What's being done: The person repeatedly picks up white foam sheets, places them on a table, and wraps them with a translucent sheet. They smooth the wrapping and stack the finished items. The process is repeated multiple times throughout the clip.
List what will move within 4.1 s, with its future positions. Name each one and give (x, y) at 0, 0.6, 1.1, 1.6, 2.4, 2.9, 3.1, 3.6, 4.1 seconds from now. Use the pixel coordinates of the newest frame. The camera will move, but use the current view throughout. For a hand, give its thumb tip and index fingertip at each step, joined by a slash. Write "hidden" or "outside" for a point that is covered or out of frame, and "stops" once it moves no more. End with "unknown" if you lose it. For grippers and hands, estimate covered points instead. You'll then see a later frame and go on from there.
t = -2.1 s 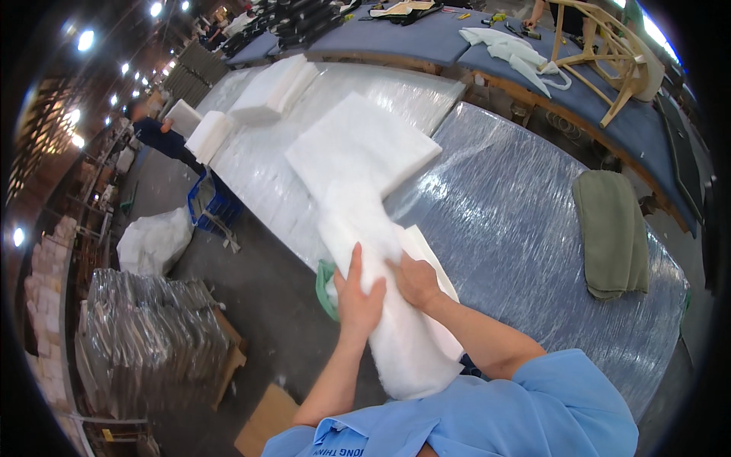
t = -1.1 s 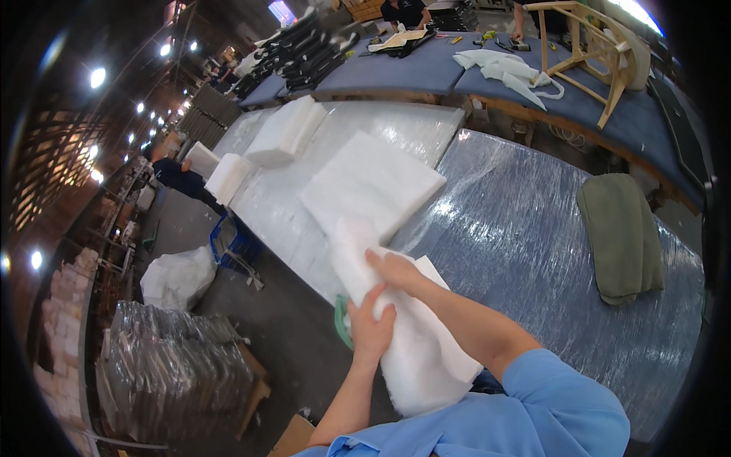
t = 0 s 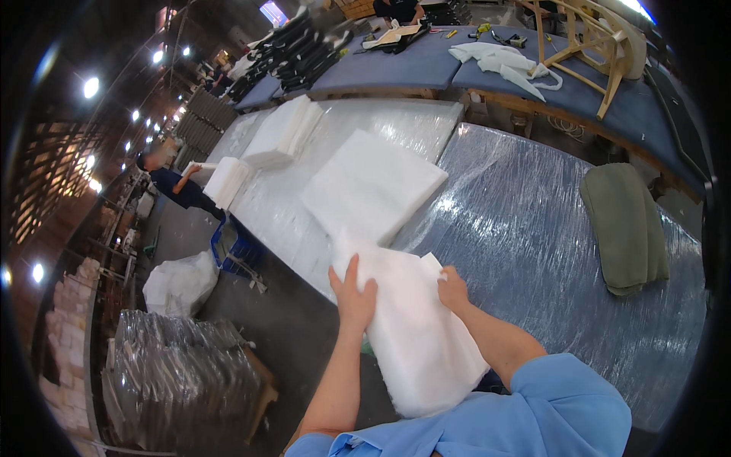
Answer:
left hand: (376, 279)/(358, 252) (370, 264)/(356, 242) (365, 259)/(355, 239) (361, 265)/(352, 246) (366, 259)/(357, 240) stops
right hand: (438, 272)/(443, 269) (372, 238)/(382, 248) (411, 244)/(414, 239) (392, 257)/(399, 264) (396, 251)/(401, 243) (380, 252)/(390, 257) (393, 244)/(401, 250) (371, 245)/(378, 250) (395, 264)/(401, 263)

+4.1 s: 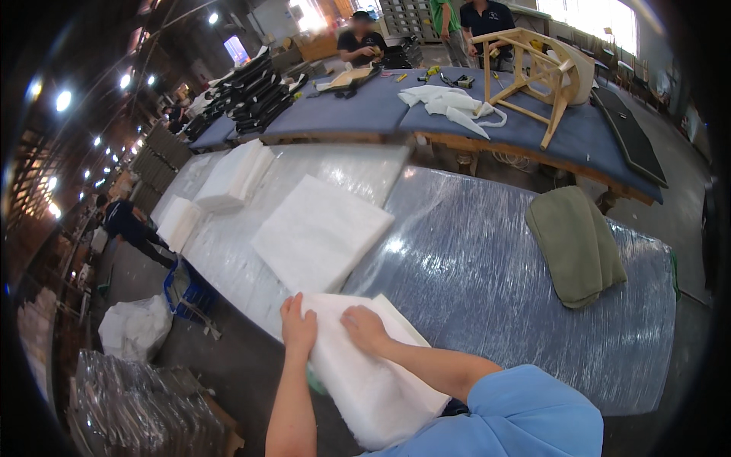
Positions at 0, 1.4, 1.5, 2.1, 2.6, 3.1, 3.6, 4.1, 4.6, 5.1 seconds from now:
left hand: (310, 312)/(298, 294) (301, 351)/(297, 337) (314, 363)/(296, 346) (359, 369)/(334, 339) (369, 390)/(346, 363) (367, 398)/(345, 371) (364, 399)/(343, 373) (366, 398)/(343, 371) (370, 395)/(346, 369) (395, 415)/(373, 394)
right hand: (338, 316)/(344, 314) (351, 324)/(348, 319) (362, 328)/(359, 322) (358, 348)/(369, 352) (376, 380)/(391, 387) (391, 365)/(397, 364) (397, 357)/(403, 360) (380, 356)/(383, 355) (392, 387)/(399, 387) (390, 392)/(400, 393)

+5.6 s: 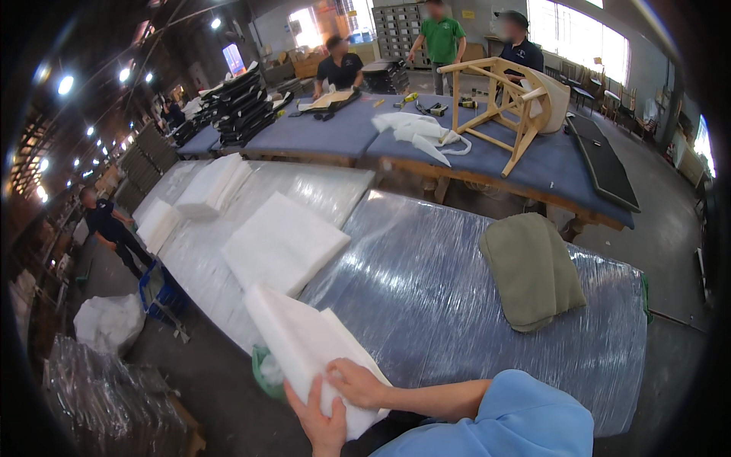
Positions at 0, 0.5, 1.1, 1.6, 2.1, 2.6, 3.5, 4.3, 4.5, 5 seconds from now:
white foam pad wrapped in batting: (313, 354) (319, 354) (319, 355) (330, 358) (329, 354) (333, 353) (328, 348) (321, 356) stops
left hand: (337, 403)/(318, 381) (350, 395)/(330, 371) (351, 391)/(331, 368) (352, 391)/(326, 367) (339, 391)/(343, 378) (312, 387)/(319, 361) (310, 352)/(276, 321) (308, 367)/(295, 337) (312, 373)/(300, 345) (324, 378)/(308, 356)
right hand: (331, 373)/(338, 374) (349, 369)/(351, 365) (359, 376)/(360, 371) (386, 370)/(380, 360) (377, 391)/(362, 363) (367, 375)/(354, 365) (347, 375)/(339, 384) (348, 309)/(314, 344) (333, 313)/(305, 340) (324, 332)/(323, 324)

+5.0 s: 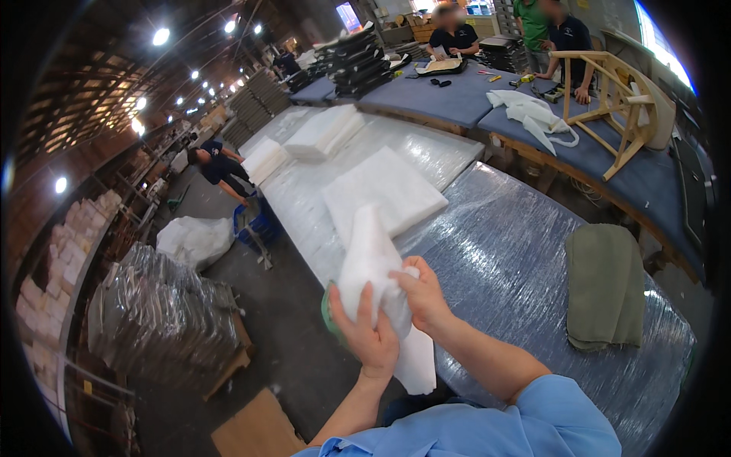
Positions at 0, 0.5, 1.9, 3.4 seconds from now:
white foam pad wrapped in batting: (382, 292) (392, 310) (406, 315) (423, 314)
left hand: (379, 314)/(371, 288) (399, 355)/(399, 336) (455, 360)/(453, 327) (466, 377)/(475, 355)
right hand: (394, 273)/(395, 267) (405, 327)/(398, 314) (453, 347)/(444, 341) (462, 337)/(461, 334)

